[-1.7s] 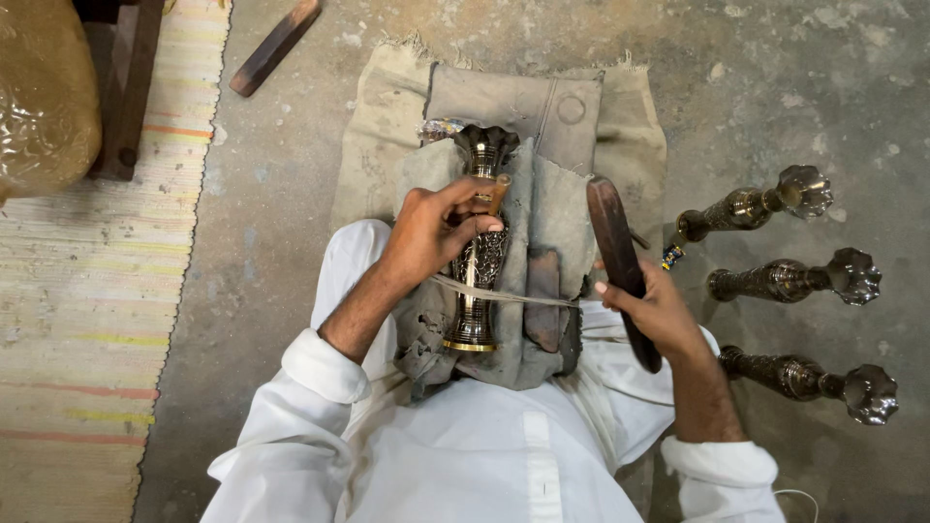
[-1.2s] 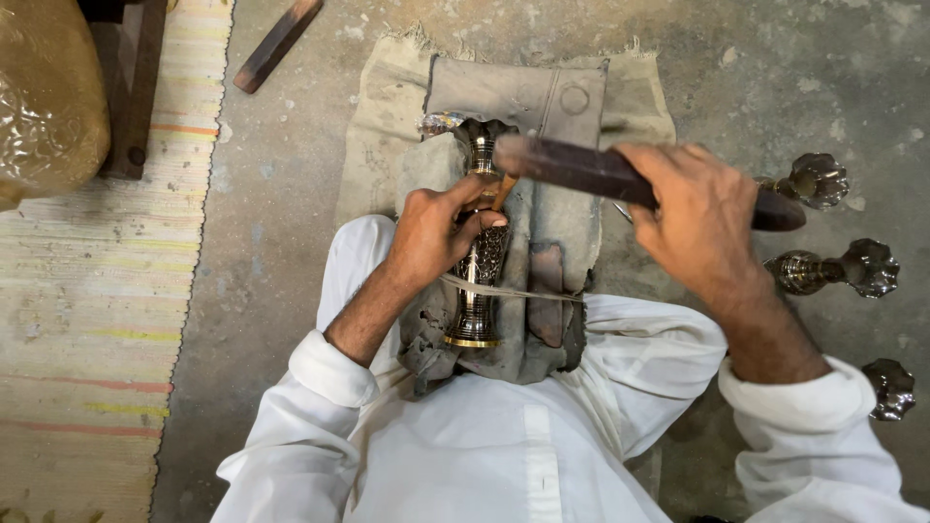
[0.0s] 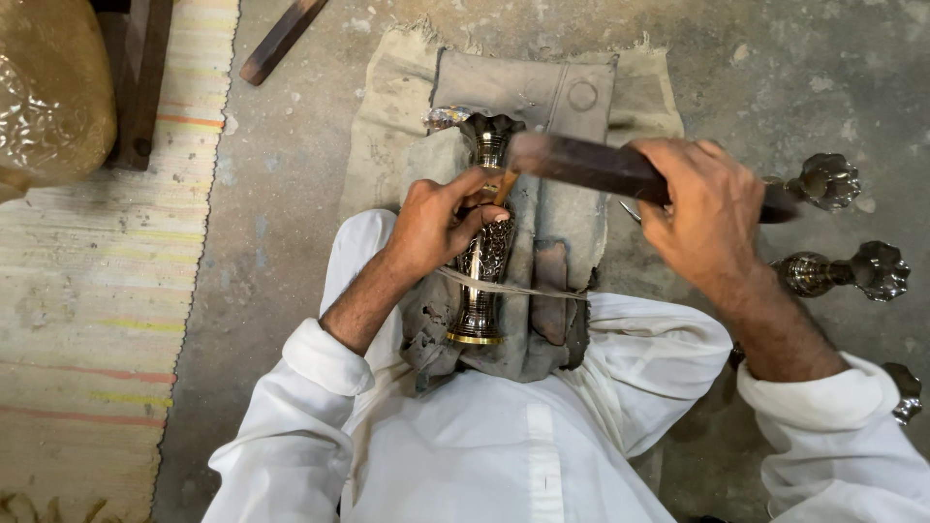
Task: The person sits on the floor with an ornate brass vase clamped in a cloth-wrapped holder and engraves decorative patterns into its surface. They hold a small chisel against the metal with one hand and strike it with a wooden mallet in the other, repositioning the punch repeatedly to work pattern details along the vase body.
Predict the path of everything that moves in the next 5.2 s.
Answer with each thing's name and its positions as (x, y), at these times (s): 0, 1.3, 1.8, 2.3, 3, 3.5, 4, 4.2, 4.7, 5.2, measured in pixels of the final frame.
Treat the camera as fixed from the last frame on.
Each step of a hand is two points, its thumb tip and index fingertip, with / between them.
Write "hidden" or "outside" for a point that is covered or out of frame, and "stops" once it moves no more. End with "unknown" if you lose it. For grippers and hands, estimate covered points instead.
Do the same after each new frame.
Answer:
small orange-handled chisel: (501, 193) (507, 192) (508, 187) (524, 206) (475, 191) (474, 209) (475, 243) (478, 223) (479, 234) (521, 252)
dark wooden mallet stick: (657, 177) (686, 147) (628, 237) (657, 232) (598, 313) (600, 310) (595, 304) (598, 290) (589, 294) (603, 294)
left hand: (504, 213)/(499, 175) (506, 215)/(503, 173) (507, 212)/(514, 170) (521, 225)/(529, 191) (482, 220)/(481, 189) (485, 236)/(479, 203) (490, 257)/(476, 222) (486, 251)/(473, 214) (487, 260)/(480, 219) (513, 272)/(528, 242)
right hand: (643, 190)/(641, 144) (656, 181)/(660, 148) (602, 260)/(609, 236) (646, 243)/(665, 202) (577, 308)/(575, 307) (582, 311)/(575, 303) (572, 319)/(571, 302) (575, 310)/(575, 289) (567, 314)/(566, 292) (581, 318)/(593, 299)

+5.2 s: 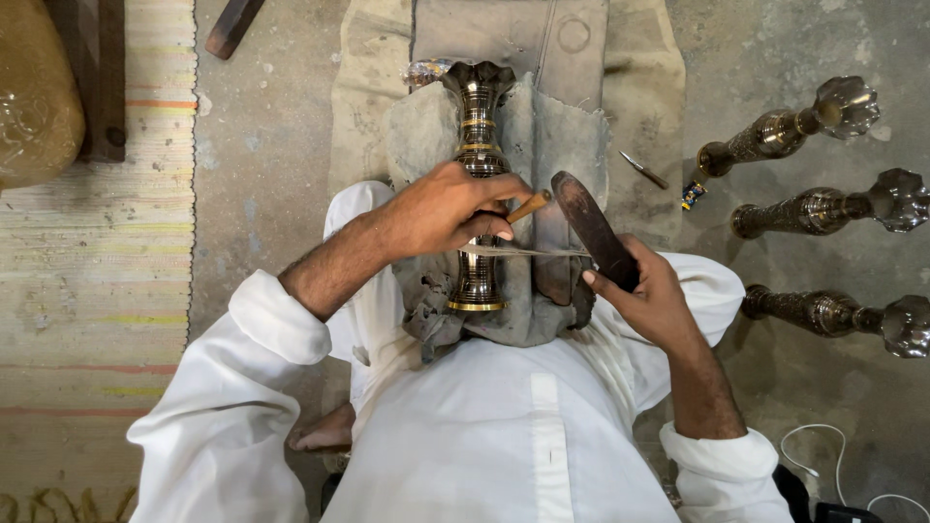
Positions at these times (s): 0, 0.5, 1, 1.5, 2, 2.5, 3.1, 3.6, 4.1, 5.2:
small orange-handled chisel: (520, 212) (525, 218) (529, 217) (523, 216) (528, 213) (531, 212) (531, 215) (533, 218) (532, 220) (490, 185)
dark wooden mallet stick: (607, 250) (641, 243) (661, 243) (655, 251) (651, 236) (676, 238) (656, 238) (674, 239) (651, 247) (619, 245)
left hand: (513, 234)/(526, 201) (518, 242)/(528, 210) (521, 241)/(530, 207) (520, 236)/(530, 205) (521, 234)/(529, 203) (524, 235)/(535, 199) (521, 236)/(538, 202) (522, 240)/(539, 208) (522, 235)/(544, 206) (501, 206)/(489, 163)
right hand: (586, 276)/(598, 256) (635, 257)/(651, 219) (650, 257)/(671, 227) (645, 262)/(655, 229) (645, 246)/(657, 208) (647, 235)/(668, 212) (649, 247)/(667, 219) (647, 243)/(677, 221) (639, 261)/(661, 229) (592, 273)/(594, 247)

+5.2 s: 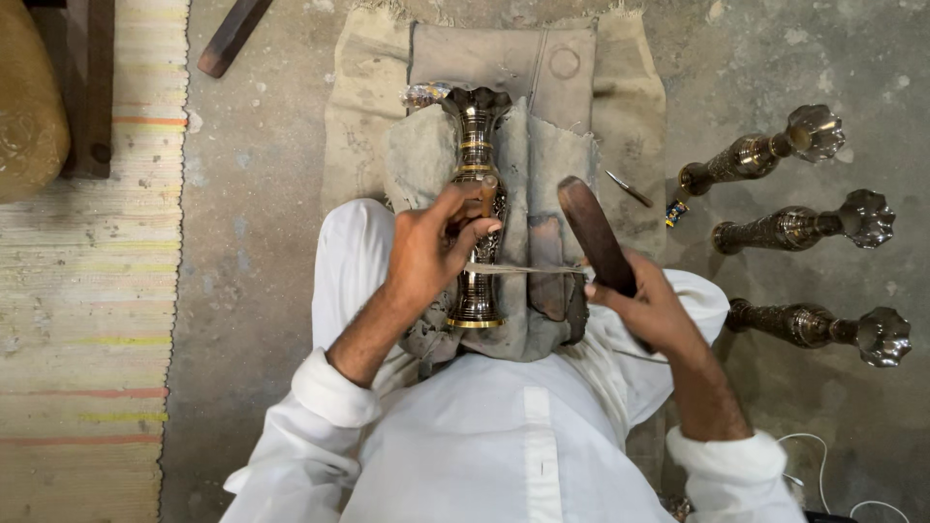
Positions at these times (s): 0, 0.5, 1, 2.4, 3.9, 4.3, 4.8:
dark wooden mallet stick: (609, 261) (623, 144) (636, 140) (614, 159) (638, 135) (648, 130) (645, 129)
right hand: (584, 288)/(584, 263) (625, 156)/(614, 132) (626, 153)/(626, 123) (599, 184)/(613, 161) (620, 148)/(612, 121) (628, 145)/(613, 114) (630, 142)/(621, 110)

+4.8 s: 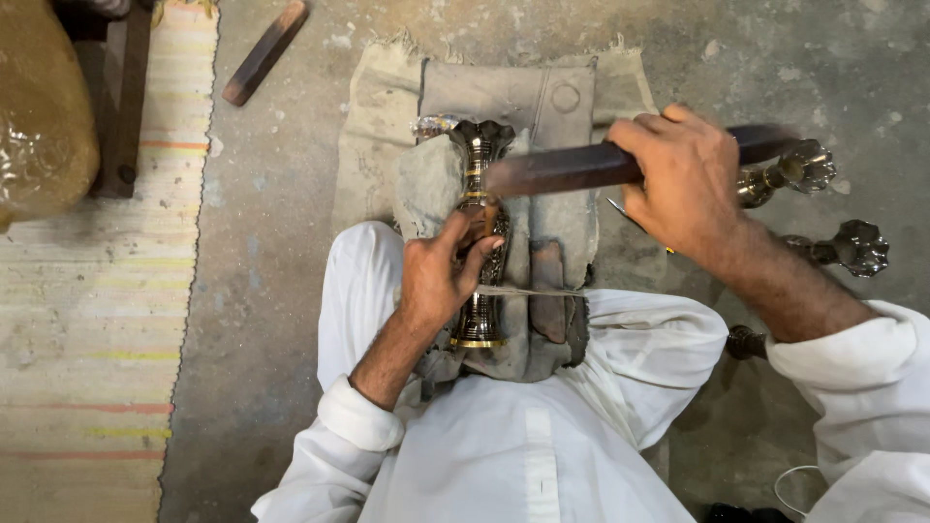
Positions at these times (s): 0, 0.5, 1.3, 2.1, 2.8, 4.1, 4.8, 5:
small orange-handled chisel: (488, 221) (490, 221) (475, 219) (494, 207) (523, 226) (528, 222) stops
dark wooden mallet stick: (642, 160) (635, 154) (633, 175) (624, 192) (646, 229) (661, 235) (609, 260) (616, 255)
left hand: (497, 241)/(480, 211) (497, 242)/(481, 210) (488, 236)/(467, 207) (498, 233)/(493, 195) (517, 248)/(521, 217) (523, 245)/(530, 214) (516, 239)/(524, 203) (515, 240)/(526, 209)
right hand: (628, 172)/(619, 142) (617, 169)/(632, 140) (631, 192)/(624, 166) (601, 214)/(618, 191) (640, 229)/(646, 217) (646, 242)/(660, 219) (593, 284)/(600, 265) (598, 272)/(615, 256)

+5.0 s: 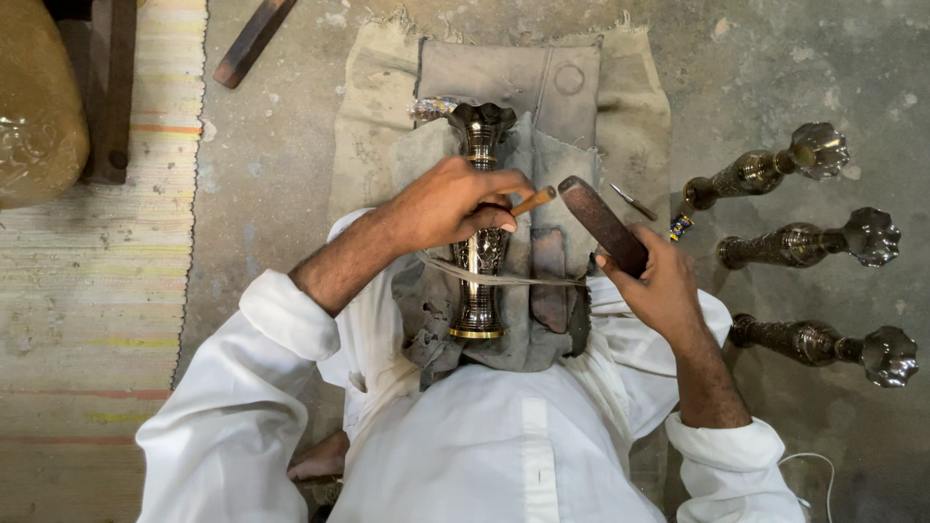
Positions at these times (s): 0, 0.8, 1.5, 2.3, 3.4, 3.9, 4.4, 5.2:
small orange-handled chisel: (526, 205) (533, 205) (536, 207) (525, 186) (529, 194) (476, 169) (449, 211) (555, 297)
dark wooden mallet stick: (619, 243) (658, 231) (665, 240) (618, 246) (660, 208) (614, 247) (619, 263) (609, 300)
left hand: (515, 228)/(527, 196) (521, 229)/(536, 195) (522, 229)/(541, 199) (520, 214)/(529, 180) (523, 218)/(531, 184) (486, 201)/(479, 160) (466, 234)/(458, 208) (537, 318)/(545, 287)
right hand: (600, 260)/(617, 244) (630, 243)/(650, 223) (643, 249)/(664, 221) (596, 270)/(611, 253) (647, 222)/(662, 194) (586, 269)/(594, 249) (597, 268)/(596, 258) (584, 291)/(588, 293)

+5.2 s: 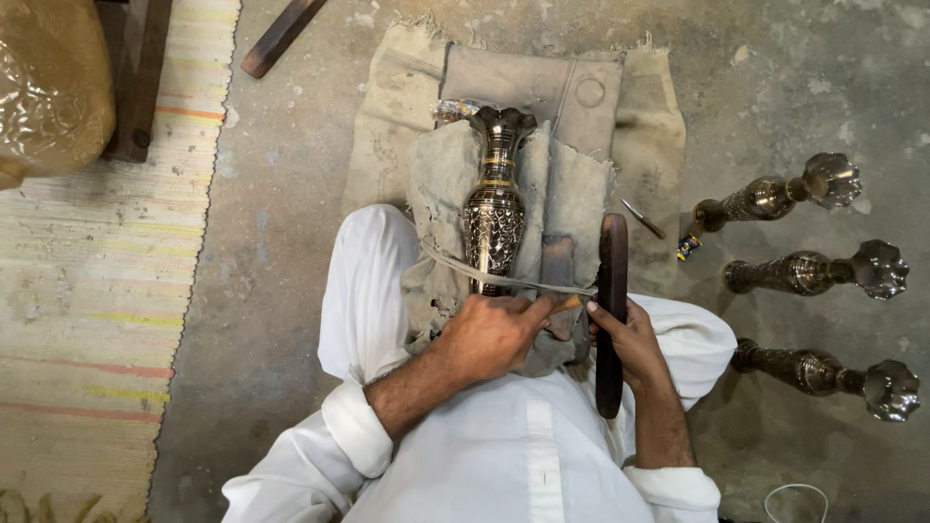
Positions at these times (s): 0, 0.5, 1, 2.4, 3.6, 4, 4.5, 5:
small orange-handled chisel: (559, 305) (480, 233) (502, 183) (516, 193) (513, 193) (513, 197) (519, 209) (523, 208)
dark wooden mallet stick: (612, 314) (627, 310) (626, 272) (681, 174) (674, 168) (682, 155) (652, 195) (674, 183)
left hand: (540, 324)/(550, 295) (495, 257)/(487, 226) (506, 207)/(502, 163) (515, 217)/(510, 180) (511, 215)/(508, 176) (511, 220)/(509, 182) (515, 232)/(519, 197) (516, 228)/(520, 195)
right hand: (588, 303)/(591, 305) (612, 303)/(604, 293) (604, 287)/(605, 268) (659, 181)/(670, 154) (653, 174)/(656, 149) (661, 180)/(666, 150) (634, 208)/(649, 185) (658, 207)/(665, 176)

